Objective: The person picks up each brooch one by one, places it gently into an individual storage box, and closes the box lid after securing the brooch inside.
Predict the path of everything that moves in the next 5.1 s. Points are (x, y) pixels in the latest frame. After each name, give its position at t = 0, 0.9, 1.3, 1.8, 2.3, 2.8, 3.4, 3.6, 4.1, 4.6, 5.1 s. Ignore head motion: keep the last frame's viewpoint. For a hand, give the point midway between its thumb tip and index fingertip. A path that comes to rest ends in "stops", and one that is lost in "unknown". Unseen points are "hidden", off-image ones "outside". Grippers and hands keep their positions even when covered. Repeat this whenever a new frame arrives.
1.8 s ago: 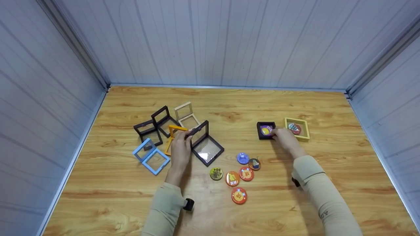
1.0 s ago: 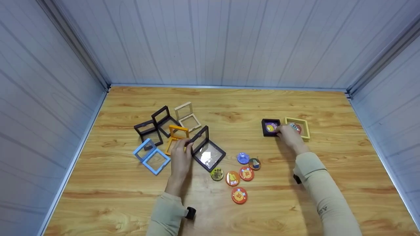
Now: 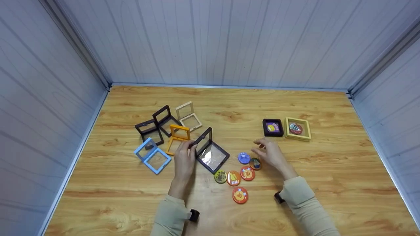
blue round brooch: (244, 158) (244, 158) (243, 156) (234, 154) (223, 153) (214, 154) stops
right hand: (251, 145) (241, 156) (240, 156) (231, 154) (220, 153) (212, 154) (209, 154) (209, 154) (217, 152) (224, 154) (224, 155)

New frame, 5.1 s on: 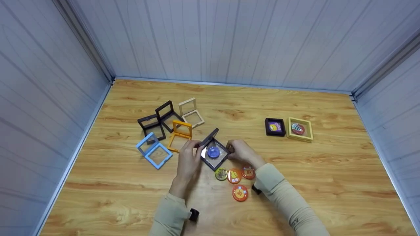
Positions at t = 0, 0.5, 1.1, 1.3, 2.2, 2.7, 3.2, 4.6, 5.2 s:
large black storage box: (213, 152) (215, 153) (214, 152) (214, 152) (215, 152) (214, 153) (217, 151) (241, 137) (246, 132)
blue round brooch: (213, 152) (213, 152) (213, 152) (213, 152) (213, 152) (214, 152) (217, 150) (242, 136) (246, 132)
orange storage box: (180, 138) (180, 138) (180, 138) (180, 138) (180, 138) (180, 138) (182, 137) (183, 140) (189, 143)
left hand: (200, 144) (208, 153) (215, 164) (214, 166) (214, 166) (206, 153) (186, 133) (175, 126) (177, 129)
right hand: (226, 153) (226, 152) (226, 153) (226, 153) (226, 152) (225, 153) (228, 153) (250, 142) (254, 139)

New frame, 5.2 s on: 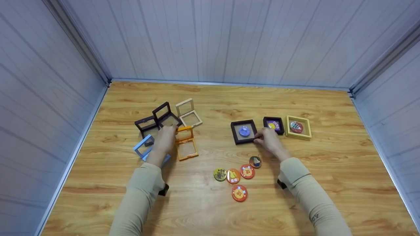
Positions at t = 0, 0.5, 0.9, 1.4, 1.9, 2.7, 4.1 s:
orange storage box: (186, 144) (192, 149) (199, 152) (204, 155) stops
left hand: (174, 131) (181, 136) (186, 142) (190, 146) stops
right hand: (252, 138) (254, 136) (254, 135) (254, 134) (253, 133) (227, 156) (215, 173)

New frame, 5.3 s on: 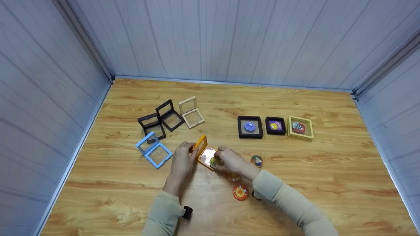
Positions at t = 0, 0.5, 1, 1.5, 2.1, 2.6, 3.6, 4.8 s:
yellow-green round brooch: (216, 163) (212, 157) stops
left hand: (195, 145) (195, 145) (195, 145) (195, 145) (195, 146) (195, 146) (202, 151) (214, 165)
right hand: (212, 162) (208, 157) (206, 156) (207, 156) (216, 154) stops

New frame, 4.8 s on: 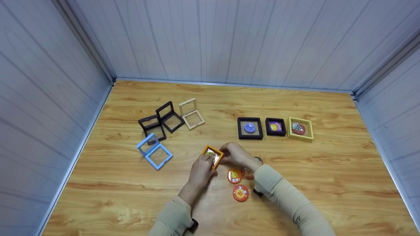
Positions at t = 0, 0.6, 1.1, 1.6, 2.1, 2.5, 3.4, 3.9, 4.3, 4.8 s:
orange storage box: (211, 157) (212, 158) (212, 158) (218, 147) (221, 138) (223, 133) (224, 128) stops
yellow-green round brooch: (211, 157) (211, 157) (211, 156) (218, 146) (221, 137) (223, 131) (224, 127) stops
light blue storage box: (156, 153) (156, 153) (156, 153) (156, 153) (156, 153) (156, 153) (157, 154) (164, 155) (171, 156) (178, 159)
left hand: (213, 166) (213, 167) (205, 159) (180, 150) (144, 143) (137, 145) (141, 148) (147, 150) (153, 153) (162, 156)
right hand: (216, 157) (219, 155) (218, 157) (223, 150) (226, 143) (227, 138) (226, 133) (228, 129) (234, 133) (247, 148)

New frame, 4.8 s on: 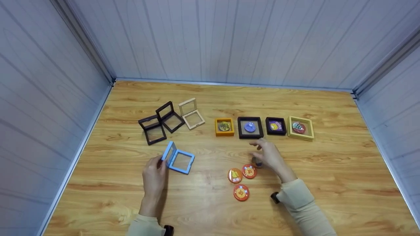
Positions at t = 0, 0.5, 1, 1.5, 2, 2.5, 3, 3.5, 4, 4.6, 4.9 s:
light blue storage box: (178, 159) (189, 161) (202, 162) (207, 163) stops
dark brown-rimmed round brooch: (257, 162) (257, 162) (257, 161) (257, 161) (257, 161) (258, 161) (245, 159) (227, 158) (215, 161) stops
left hand: (163, 157) (174, 158) (187, 158) (193, 158) stops
right hand: (248, 147) (255, 157) (254, 161) (253, 161) (254, 161) (254, 161) (242, 158) (225, 157) (212, 159) (208, 162) (208, 162)

